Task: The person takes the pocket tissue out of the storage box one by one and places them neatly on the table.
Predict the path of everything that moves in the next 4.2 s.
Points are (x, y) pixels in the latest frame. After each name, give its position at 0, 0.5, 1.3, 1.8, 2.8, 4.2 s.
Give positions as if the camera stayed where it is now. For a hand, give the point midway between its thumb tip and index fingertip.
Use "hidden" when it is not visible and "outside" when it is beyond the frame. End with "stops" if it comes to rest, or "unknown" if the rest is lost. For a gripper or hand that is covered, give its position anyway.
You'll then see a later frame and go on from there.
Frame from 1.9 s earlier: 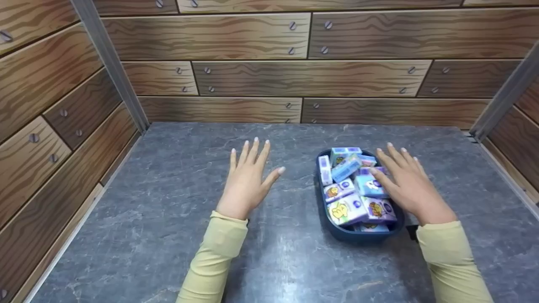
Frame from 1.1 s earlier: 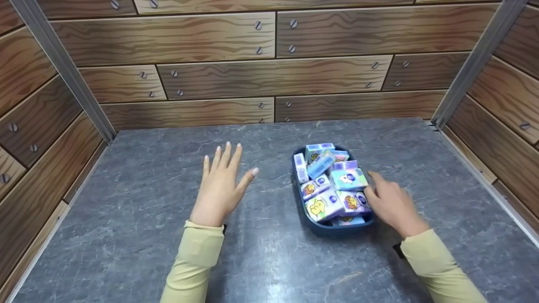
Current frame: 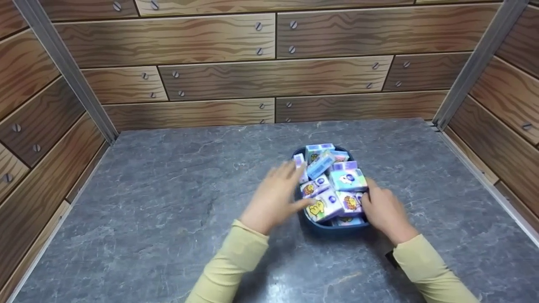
purple tissue pack with yellow cartoon: (323, 207) (332, 209) (334, 198) (236, 200) (203, 174) hidden
left hand: (317, 184) (341, 209) (341, 199) (248, 200) (211, 185) (226, 165)

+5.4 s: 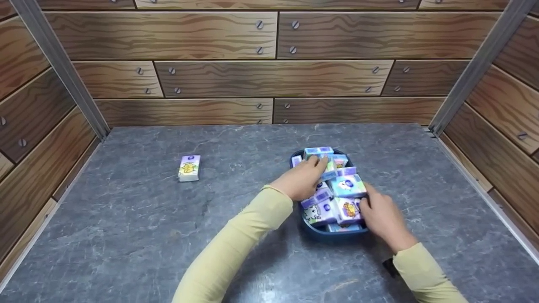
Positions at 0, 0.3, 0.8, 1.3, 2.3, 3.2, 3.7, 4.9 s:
light blue tissue pack with white cartoon: (327, 167) (329, 171) (323, 168) (254, 173) (229, 174) (206, 164) (210, 164) (210, 169)
left hand: (331, 172) (333, 174) (327, 172) (260, 178) (239, 190) (220, 175) (223, 176) (327, 194)

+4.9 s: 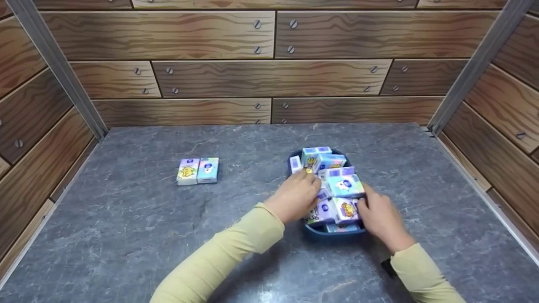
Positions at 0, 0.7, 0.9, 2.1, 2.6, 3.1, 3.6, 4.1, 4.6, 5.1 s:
purple tissue pack with orange cartoon: (321, 191) (323, 196) (323, 198) (253, 208) (239, 181) (228, 167) stops
left hand: (325, 194) (328, 198) (329, 201) (264, 225) (252, 197) (245, 181) (244, 179) (270, 177) (351, 211) (357, 224)

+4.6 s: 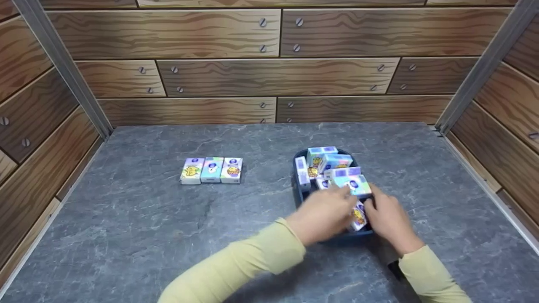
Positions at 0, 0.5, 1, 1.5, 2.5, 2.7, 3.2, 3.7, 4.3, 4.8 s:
purple tissue pack with orange cartoon: (358, 217) (360, 214) (346, 208) (267, 201) (266, 198) (266, 184) (256, 168) (251, 168) (251, 172) (251, 172)
left hand: (357, 212) (364, 225) (344, 219) (271, 214) (273, 211) (276, 198) (271, 183) (266, 182) (304, 180) (354, 194)

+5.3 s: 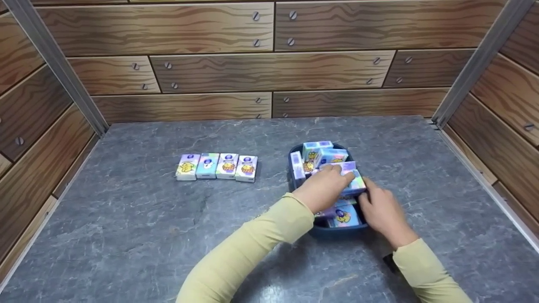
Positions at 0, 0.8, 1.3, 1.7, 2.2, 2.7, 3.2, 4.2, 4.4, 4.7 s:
light blue tissue pack with white cartoon: (353, 183) (302, 157) (271, 205) (271, 209) (275, 199) (271, 174) (266, 165) stops
left hand: (351, 188) (302, 173) (278, 214) (276, 219) (282, 209) (281, 186) (275, 175) (283, 171) (297, 164) (331, 191)

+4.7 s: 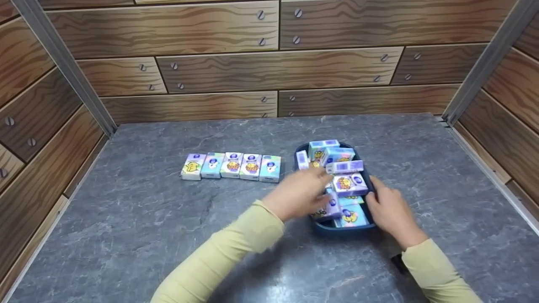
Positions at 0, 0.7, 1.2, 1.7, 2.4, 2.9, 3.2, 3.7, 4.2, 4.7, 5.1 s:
purple tissue pack with white cat cartoon: (327, 208) (333, 211) (342, 190) (274, 188) (196, 225) (187, 205) (188, 191) (188, 188) (189, 188) (190, 185) (186, 188)
left hand: (337, 191) (345, 209) (353, 201) (288, 194) (212, 228) (198, 219) (198, 204) (201, 200) (201, 200) (205, 197) (258, 177)

